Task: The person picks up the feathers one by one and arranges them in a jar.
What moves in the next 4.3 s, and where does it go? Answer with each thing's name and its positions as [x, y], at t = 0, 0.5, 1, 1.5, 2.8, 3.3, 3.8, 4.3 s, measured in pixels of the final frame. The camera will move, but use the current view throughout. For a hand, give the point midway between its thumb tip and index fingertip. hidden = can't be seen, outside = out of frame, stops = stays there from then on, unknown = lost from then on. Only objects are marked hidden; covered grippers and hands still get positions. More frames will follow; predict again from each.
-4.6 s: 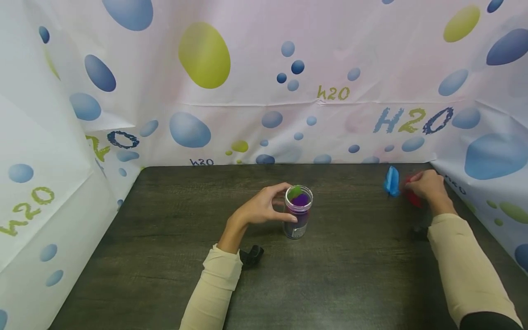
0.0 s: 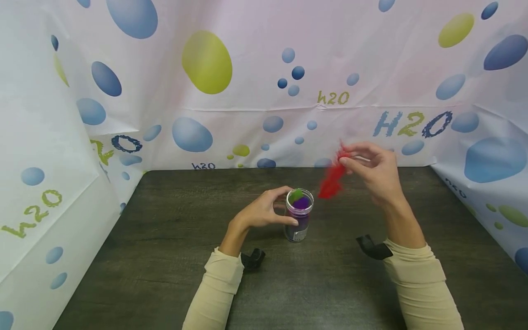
red feather: [333, 178] [328, 178] [317, 180] [307, 186] [302, 196] [302, 206] stops
right hand: [342, 156] [337, 153] [323, 152] [311, 166] [300, 171] [304, 181] [315, 176] [352, 169]

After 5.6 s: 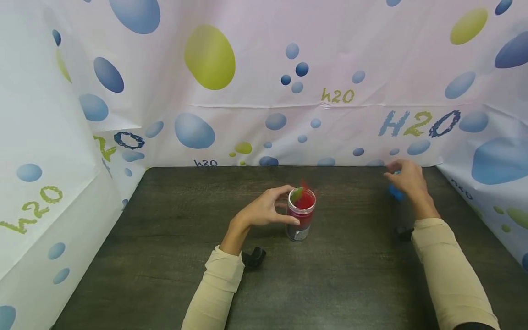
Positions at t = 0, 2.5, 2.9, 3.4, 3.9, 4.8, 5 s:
blue feather: [396, 191] [393, 195] [391, 190] [372, 184] [362, 177] [357, 174] [359, 179]
right hand: [388, 171] [390, 178] [388, 168] [386, 160] [381, 159] [373, 160] [372, 158]

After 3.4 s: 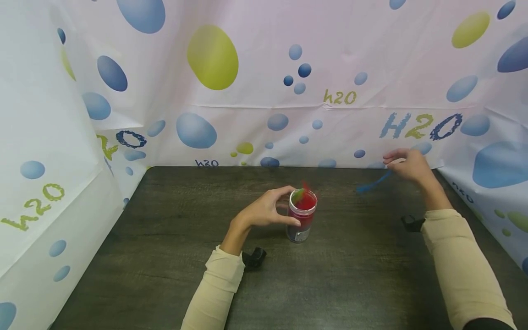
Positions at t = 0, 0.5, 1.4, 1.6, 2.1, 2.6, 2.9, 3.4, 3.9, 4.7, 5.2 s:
blue feather: [374, 184] [364, 177] [359, 172] [361, 176] [351, 175] [346, 174] [341, 171] [346, 177] [333, 180] [309, 182] [307, 195]
right hand: [387, 161] [382, 160] [374, 161] [374, 159] [367, 154] [365, 149] [363, 148] [359, 146] [344, 146] [323, 151] [312, 168]

